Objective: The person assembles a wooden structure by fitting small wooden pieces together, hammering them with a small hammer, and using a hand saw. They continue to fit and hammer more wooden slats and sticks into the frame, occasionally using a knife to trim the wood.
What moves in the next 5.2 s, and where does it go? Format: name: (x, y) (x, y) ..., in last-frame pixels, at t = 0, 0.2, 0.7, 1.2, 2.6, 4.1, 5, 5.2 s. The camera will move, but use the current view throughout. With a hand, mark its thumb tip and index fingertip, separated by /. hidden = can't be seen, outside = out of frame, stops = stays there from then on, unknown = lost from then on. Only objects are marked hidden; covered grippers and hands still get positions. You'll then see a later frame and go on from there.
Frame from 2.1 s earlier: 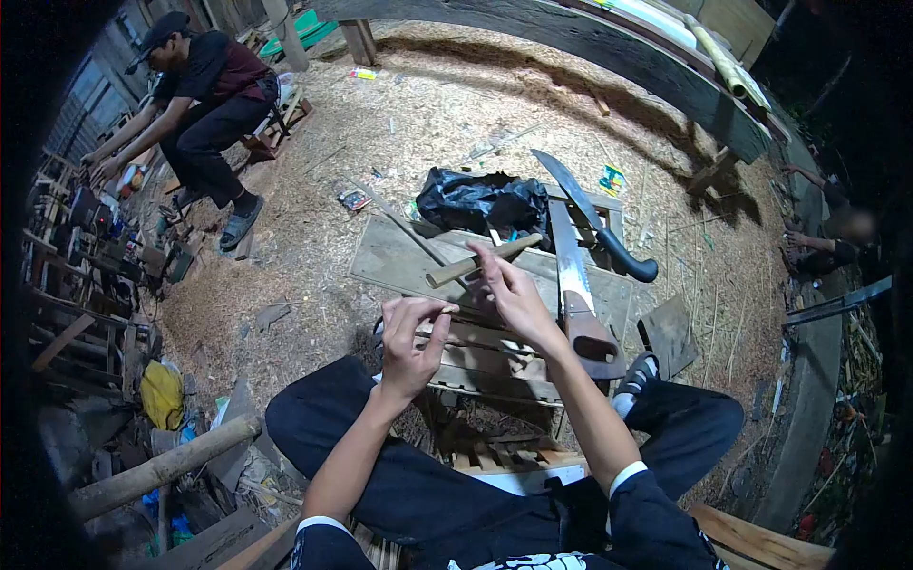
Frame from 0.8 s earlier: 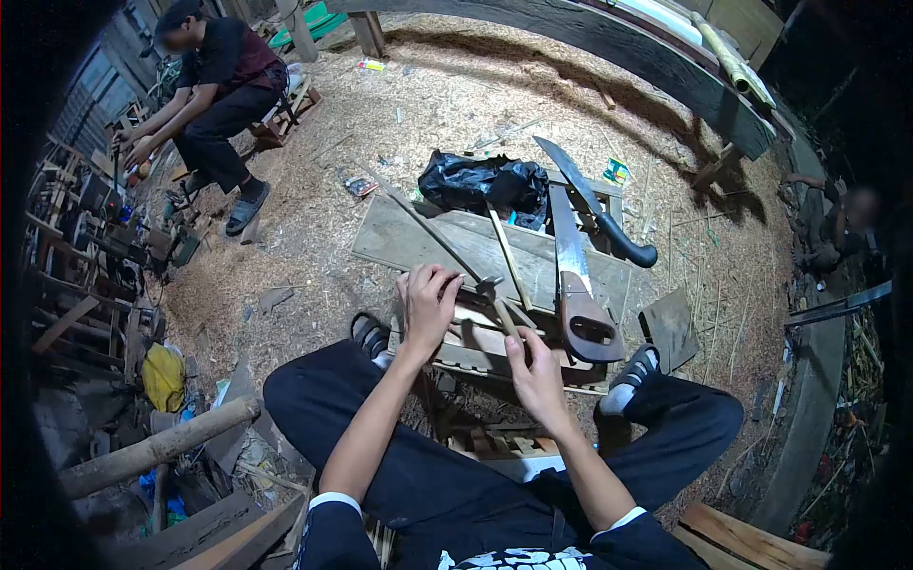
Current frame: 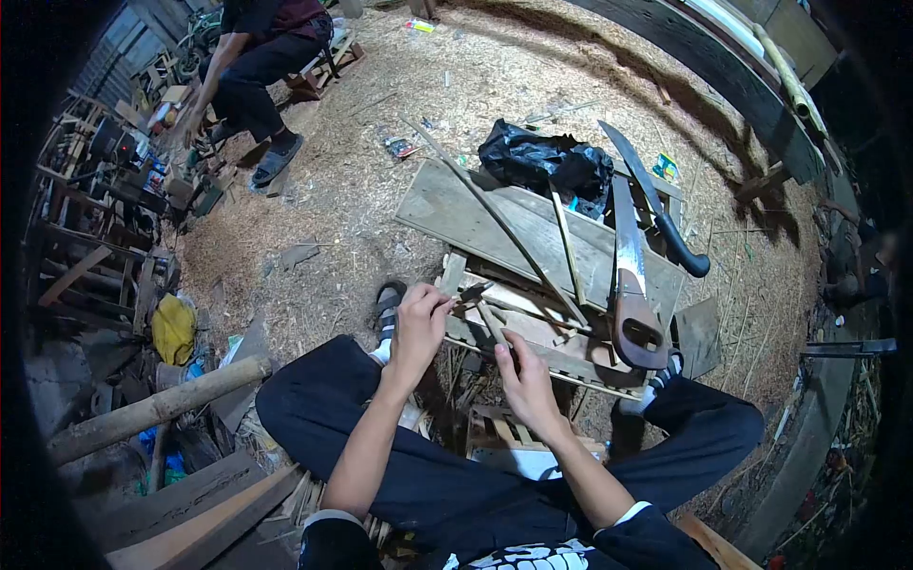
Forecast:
small wooden-handled hammer: (489, 319) (482, 317) (491, 310) (489, 308) (478, 318) (485, 312) (542, 266) (549, 235)
small wooden piece: (454, 301) (449, 300) (446, 306) (444, 305) (436, 311) (438, 309) (454, 290) (489, 279)
left hand: (445, 300)/(445, 296) (442, 300)/(445, 296) (438, 307)/(436, 304) (435, 306)/(432, 304) (432, 309)/(428, 309) (425, 314)/(425, 310) (449, 292)/(450, 279) (486, 280)/(485, 271)
right hand: (501, 342)/(504, 326) (492, 344)/(492, 328) (490, 339)/(493, 326) (486, 339)/(490, 316) (489, 342)/(490, 327) (479, 345)/(484, 321) (549, 308)/(563, 267) (562, 283)/(572, 236)

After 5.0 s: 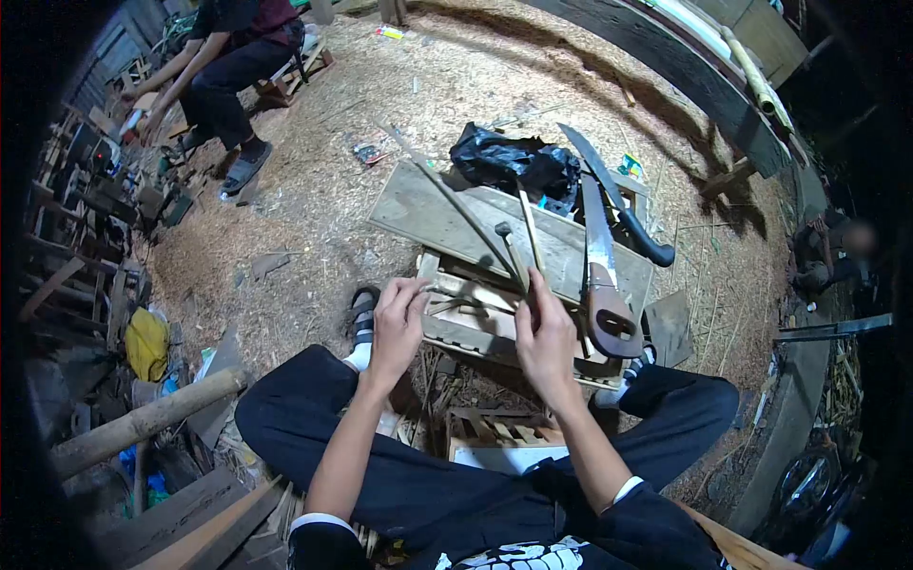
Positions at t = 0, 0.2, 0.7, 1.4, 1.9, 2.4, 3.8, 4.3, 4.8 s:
small wooden-handled hammer: (515, 262) (520, 233) stops
hand saw with brown handle: (601, 265) (601, 265) (601, 265) (601, 265) (601, 265) (577, 235) stops
small wooden piece: (429, 289) (465, 275) (563, 288) (665, 296) (646, 297) (613, 297) stops
left hand: (425, 291)/(425, 278) (462, 277)/(460, 268) (555, 298)/(558, 277) (646, 302)/(667, 291) (613, 358)/(612, 325) (574, 329)/(568, 291) (605, 306)/(607, 295) stops
right hand: (524, 302)/(536, 262) (534, 278)/(542, 232) (566, 300)/(562, 276) (672, 302)/(667, 293) (656, 297)/(655, 293) (622, 290)/(619, 286) (617, 311)/(626, 287) stops

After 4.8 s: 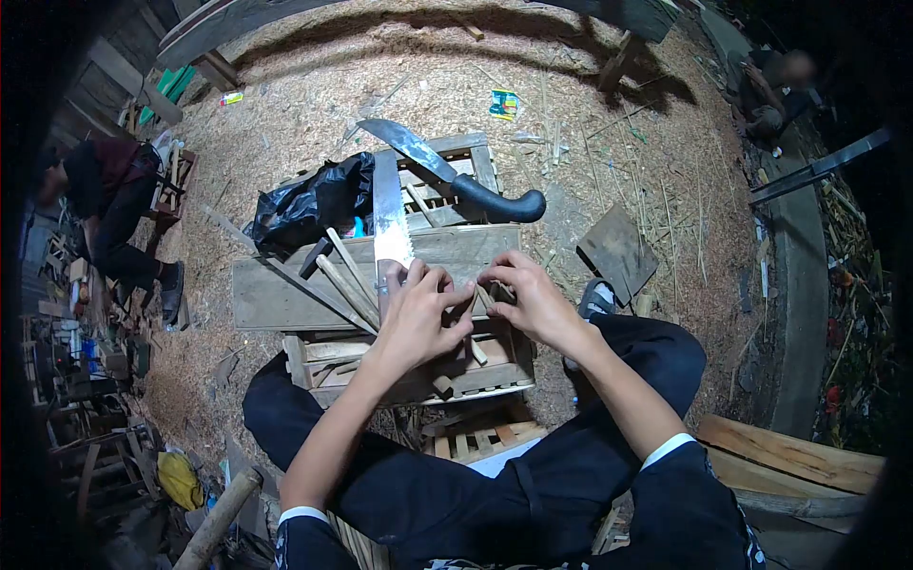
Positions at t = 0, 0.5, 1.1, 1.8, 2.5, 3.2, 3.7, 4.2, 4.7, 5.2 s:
left hand: (467, 313)/(470, 289) (465, 313)/(469, 288) (466, 310)/(467, 286) (465, 314)/(469, 282) (466, 310)/(469, 284) (465, 313)/(471, 281) (461, 305)/(464, 289) (461, 308)/(462, 287) (463, 303)/(459, 264) (464, 309)/(460, 266)
right hand: (495, 304)/(484, 274) (514, 302)/(491, 261) (524, 310)/(499, 268) (522, 310)/(499, 271) (516, 310)/(497, 269) (510, 311)/(497, 269) (497, 310)/(480, 268) (483, 306)/(476, 274) (481, 301)/(478, 274) (483, 292)/(475, 260)

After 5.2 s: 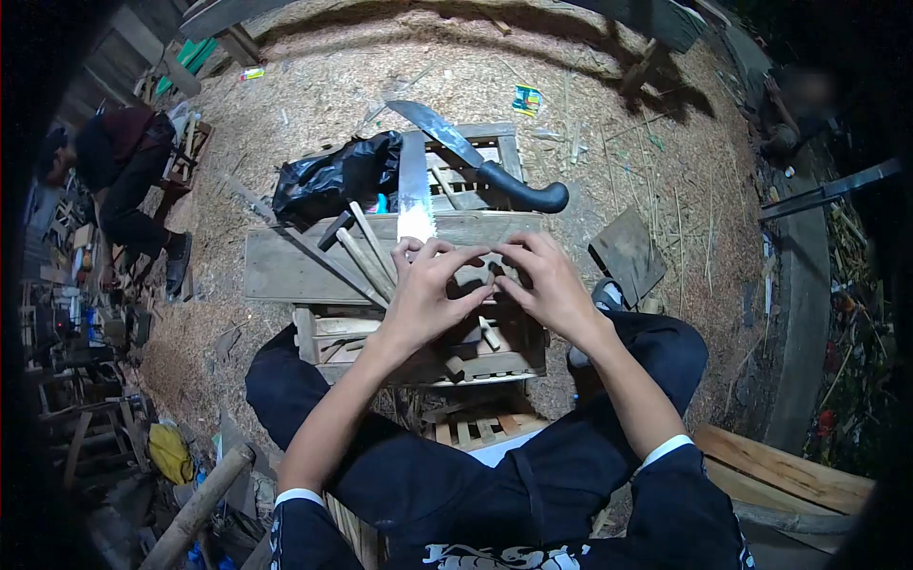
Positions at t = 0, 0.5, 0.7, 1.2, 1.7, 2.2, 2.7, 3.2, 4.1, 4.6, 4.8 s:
left hand: (485, 291)/(485, 247) (345, 237)/(333, 207) (308, 204)/(295, 175) (304, 196)/(299, 184) (312, 212)/(314, 192) (309, 212)/(311, 194) (309, 212)/(311, 190) (446, 348)/(438, 294) (476, 339)/(461, 310) (494, 246)/(491, 227) (494, 247)/(494, 231)
right hand: (504, 276)/(499, 243) (418, 276)/(403, 246) (351, 215)/(334, 190) (332, 187)/(330, 179) (346, 199)/(342, 195) (344, 195)/(342, 196) (319, 177)/(310, 165) (495, 285)/(500, 276) (507, 261)/(513, 253) (515, 189)/(498, 173) (508, 192)/(501, 173)

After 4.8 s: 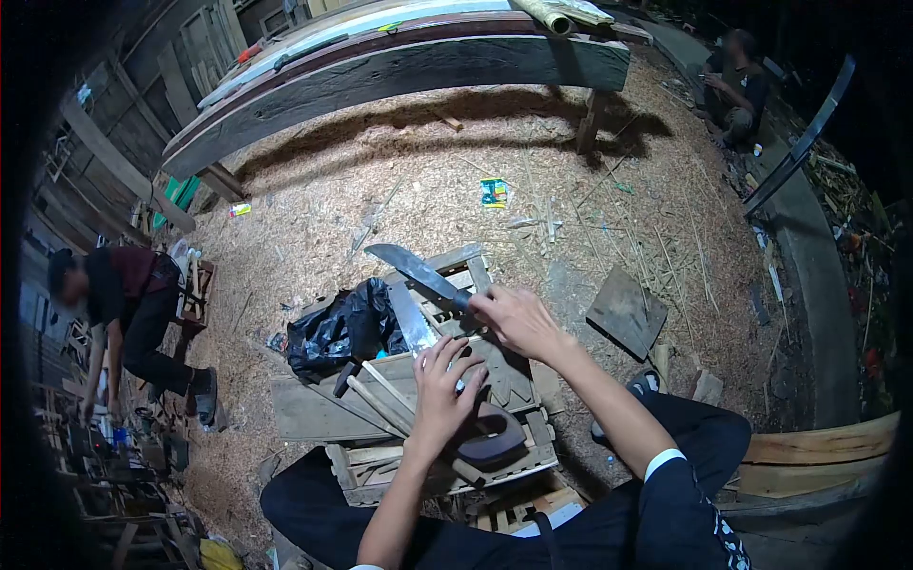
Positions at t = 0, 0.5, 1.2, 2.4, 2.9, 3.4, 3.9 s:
hand saw with brown handle: (421, 338) (421, 338) (421, 338) (462, 379) (460, 289) (443, 287) (451, 292)
machete with black handle: (454, 294) (522, 294) (568, 322) (548, 356) stops
left hand: (481, 370)/(478, 356) (523, 372)/(521, 360) (541, 346)/(542, 335) (442, 435)/(441, 417) (464, 359)/(452, 336) (459, 376)/(455, 363) (469, 446)/(465, 415)
right hand: (483, 315)/(473, 300) (567, 330)/(569, 320) (569, 328)/(572, 325) (483, 429)/(486, 422) (487, 318)/(488, 310) (482, 336)/(473, 326) (506, 413)/(509, 406)

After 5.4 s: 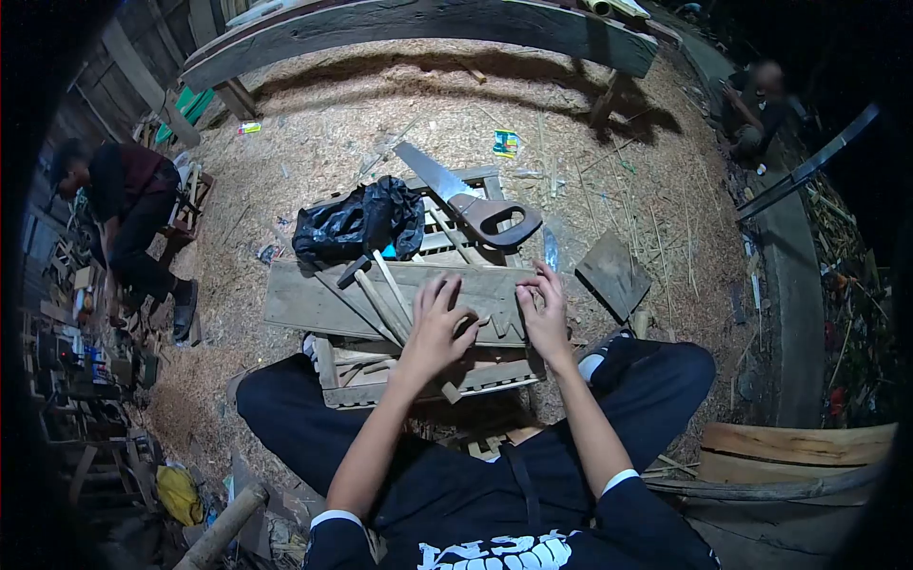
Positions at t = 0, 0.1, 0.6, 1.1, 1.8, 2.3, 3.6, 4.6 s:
long thin bamboo strip: (347, 302) (347, 302) (347, 302) (347, 302) (347, 302) (347, 302) (321, 312) (330, 336)
short pale bamboo stick: (395, 291) (395, 291) (395, 291) (395, 291) (395, 291) (395, 291) (364, 283) (351, 310)
left hand: (474, 322)/(472, 310) (472, 323)/(468, 314) (474, 328)/(471, 320) (486, 329)/(484, 318) (474, 325)/(471, 308) (428, 341)/(397, 290) (363, 357)/(360, 345) (439, 339)/(434, 319)
right hand: (520, 283)/(522, 279) (521, 280)/(523, 280) (522, 290)/(525, 286) (534, 291)/(537, 288) (530, 298)/(533, 291) (469, 331)/(469, 321) (377, 333)/(377, 326) (488, 319)/(487, 311)

